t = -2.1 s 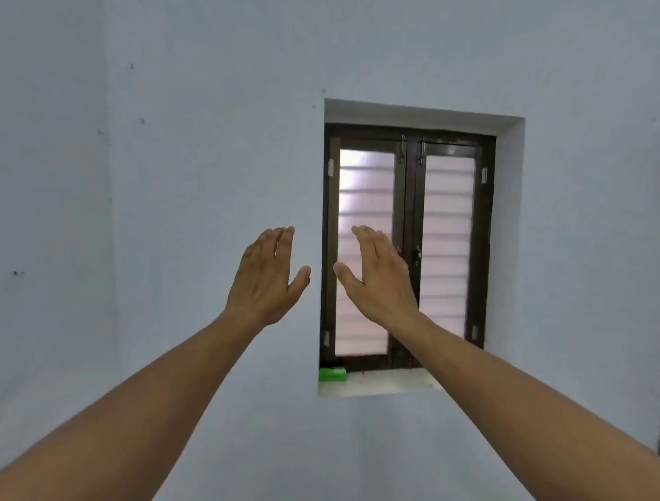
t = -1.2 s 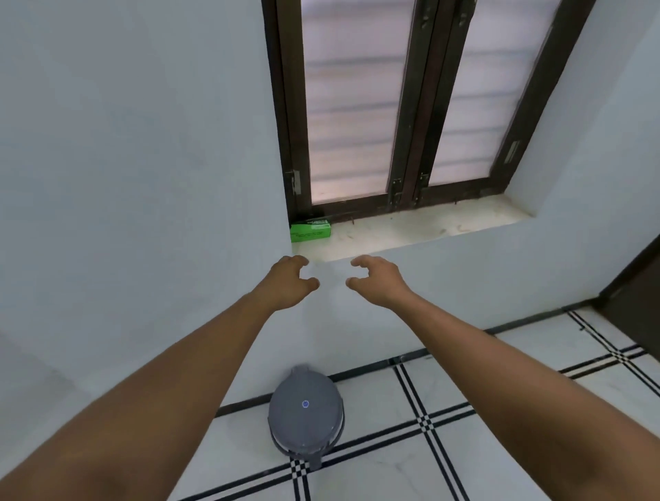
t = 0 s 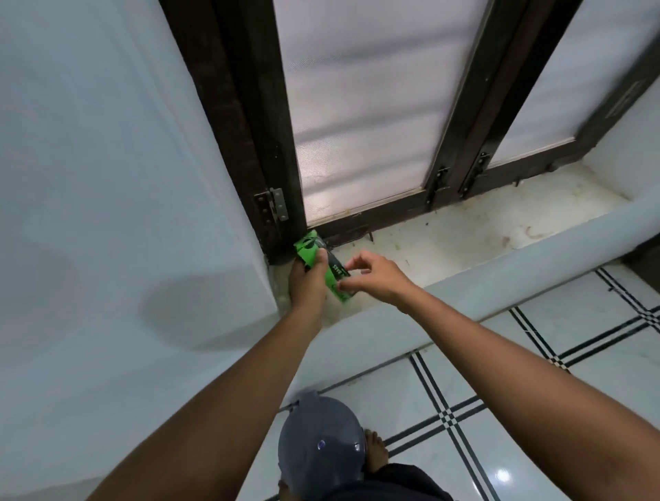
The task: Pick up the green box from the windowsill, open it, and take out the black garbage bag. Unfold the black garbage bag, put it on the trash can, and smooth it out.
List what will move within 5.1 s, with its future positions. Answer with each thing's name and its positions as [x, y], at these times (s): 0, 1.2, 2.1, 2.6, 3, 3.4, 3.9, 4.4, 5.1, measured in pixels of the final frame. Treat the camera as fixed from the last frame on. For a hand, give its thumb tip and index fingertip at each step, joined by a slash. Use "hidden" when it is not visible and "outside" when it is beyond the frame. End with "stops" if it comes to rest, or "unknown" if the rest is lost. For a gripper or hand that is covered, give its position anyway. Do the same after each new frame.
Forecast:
green cardboard box: [326, 267] [371, 279] [368, 279] [377, 293] [425, 329] [512, 332] [377, 279] [373, 318] [373, 318]
roll of black garbage bags: hidden hidden hidden hidden hidden [416, 291] [431, 270] [380, 261] [346, 263]
left hand: [323, 250]/[325, 254] [365, 293]/[364, 252] [370, 289]/[365, 253] [366, 292]/[362, 247] [386, 271]/[391, 237] [393, 258]/[400, 226] [341, 271]/[328, 249] [388, 254]/[390, 263] [373, 264]/[367, 261]
right hand: [338, 283]/[345, 267] [398, 262]/[403, 264] [382, 256]/[386, 271] [387, 246]/[389, 243] [404, 259]/[392, 262] [410, 260]/[387, 261] [439, 261]/[421, 275] [390, 265]/[375, 267] [420, 262]/[393, 252]

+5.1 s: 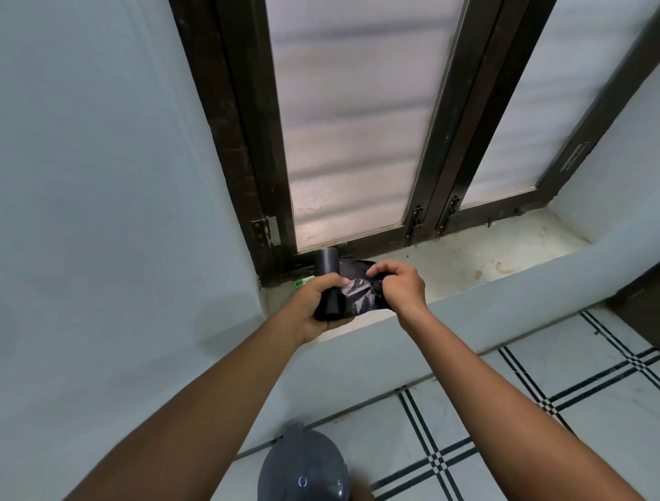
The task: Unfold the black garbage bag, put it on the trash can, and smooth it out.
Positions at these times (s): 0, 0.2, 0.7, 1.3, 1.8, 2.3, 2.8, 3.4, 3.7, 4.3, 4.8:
roll of black garbage bags: [328, 284] [324, 286] [324, 290] [324, 295] [318, 299] [318, 303] [316, 303] [314, 301] [311, 302] [312, 304] [318, 301]
black garbage bag: [362, 289] [360, 293] [359, 300] [368, 306] [360, 306] [360, 315] [356, 314] [353, 314] [357, 317] [358, 322] [349, 316]
left hand: [351, 285]/[347, 284] [345, 289]/[339, 282] [345, 292]/[336, 285] [344, 293]/[338, 284] [335, 291]/[334, 287] [327, 289]/[334, 291] [330, 299]/[330, 290] [325, 294]/[329, 291] [326, 293]/[328, 293] [332, 299]/[326, 291] [336, 292]/[328, 276]
right hand: [393, 286]/[370, 275] [355, 268]/[370, 284] [388, 290]/[362, 287] [363, 288]/[353, 275] [347, 283]/[364, 292] [370, 297]/[341, 291] [360, 296]/[344, 296] [337, 291]/[351, 273] [332, 294]/[354, 296] [339, 296]/[343, 294] [343, 286]/[345, 281]

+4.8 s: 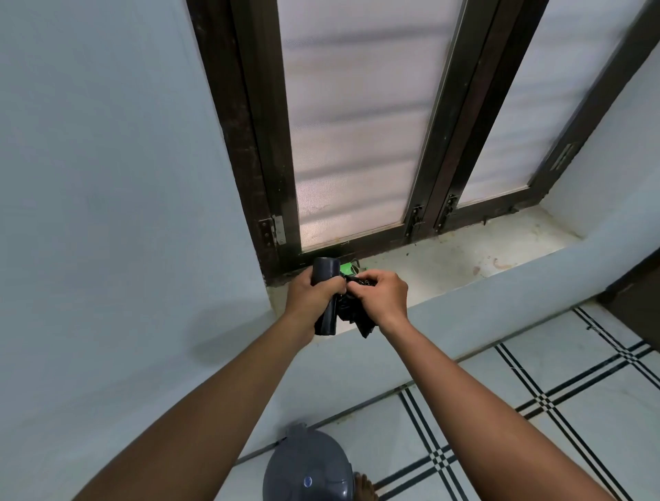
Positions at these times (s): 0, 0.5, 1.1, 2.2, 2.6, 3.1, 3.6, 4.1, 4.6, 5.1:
green cardboard box: [348, 270] [348, 270] [348, 270] [348, 270] [348, 270] [348, 270] [348, 270] [368, 272] [337, 282] [336, 282]
roll of black garbage bags: [326, 295] [318, 285] [315, 276] [328, 286] [340, 285] [363, 279] [390, 278] [407, 274] [402, 269] [368, 250]
black garbage bag: [357, 309] [358, 302] [348, 302] [392, 249] [406, 252] [393, 262] stops
left hand: [343, 287]/[335, 272] [338, 276]/[329, 259] [328, 263]/[312, 255] [338, 273]/[317, 262] [348, 272]/[326, 266] [368, 268]/[348, 256] [394, 269]/[378, 261] [356, 272]/[360, 270] [351, 268]/[341, 256] [330, 261]/[329, 259]
right hand: [349, 282]/[351, 277] [347, 279]/[347, 284] [346, 288]/[344, 279] [391, 267]/[390, 255] [413, 272]/[406, 267] [429, 286]/[409, 280] [390, 260]/[370, 269] [412, 270]/[405, 259] [408, 262]/[399, 254] [372, 242]/[359, 238]

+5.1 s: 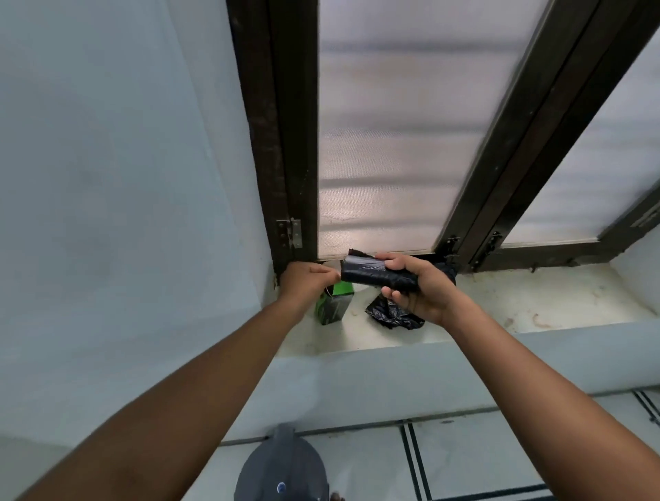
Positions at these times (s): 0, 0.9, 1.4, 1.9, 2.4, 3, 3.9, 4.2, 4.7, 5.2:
green cardboard box: [333, 302] [324, 303] [329, 299] [330, 295] [334, 298] [331, 296] [322, 296] [310, 293] [305, 299] [305, 299]
roll of black garbage bags: [379, 274] [351, 272] [338, 274] hidden hidden hidden hidden hidden hidden hidden
black garbage bag: [401, 305] [401, 305] [401, 305] [401, 305] [401, 305] [401, 305] [401, 305] [401, 305] [406, 305] [345, 384]
left hand: [339, 276]/[339, 274] [342, 297]/[325, 273] [344, 300]/[336, 262] [350, 297]/[343, 274] [343, 298]/[334, 276] [340, 293]/[331, 271] [309, 307]/[299, 296] [309, 312]/[304, 294] [352, 321]/[349, 295] [345, 324]/[352, 304]
right hand: [386, 267]/[373, 260] [350, 265]/[339, 264] [333, 280]/[332, 261] [354, 271]/[353, 268] [335, 268]/[337, 270] [333, 278]/[333, 269] [328, 301]/[339, 288] [335, 293]/[334, 291] [383, 317]/[373, 317] [388, 307]/[387, 299]

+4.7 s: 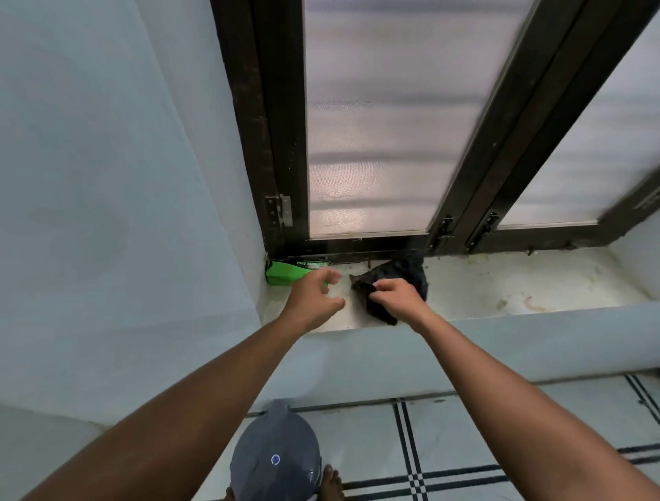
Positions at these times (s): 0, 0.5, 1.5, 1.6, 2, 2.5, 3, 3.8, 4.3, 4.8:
black garbage bag: [393, 283] [316, 364] hidden hidden hidden hidden hidden hidden hidden hidden
left hand: [343, 300]/[341, 275] [333, 303]/[341, 283] outside outside outside outside outside outside outside outside
right hand: [374, 297]/[365, 298] [377, 286]/[376, 279] outside/[333, 463] outside/[336, 491] outside outside outside outside outside outside

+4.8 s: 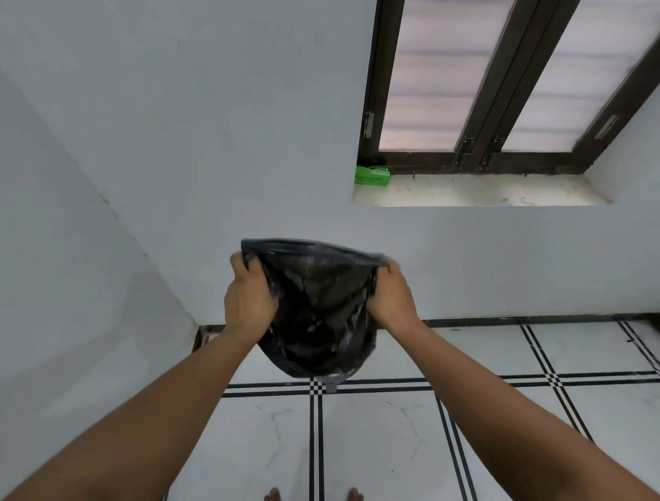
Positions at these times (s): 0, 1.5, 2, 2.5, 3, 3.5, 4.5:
black garbage bag: [316, 308] [295, 329] [294, 324] [313, 314] [323, 323] [323, 323] [335, 332]
left hand: [272, 293]/[257, 272] [254, 299]/[245, 280] [254, 297]/[250, 279] [277, 294]/[271, 276] [296, 314]/[286, 298] [302, 325]/[296, 307] [321, 329]/[321, 313]
right hand: [369, 286]/[371, 266] [367, 294]/[362, 289] [356, 297]/[354, 284] [364, 291]/[366, 290] [357, 310]/[354, 304] [350, 324]/[350, 313] [356, 327]/[358, 328]

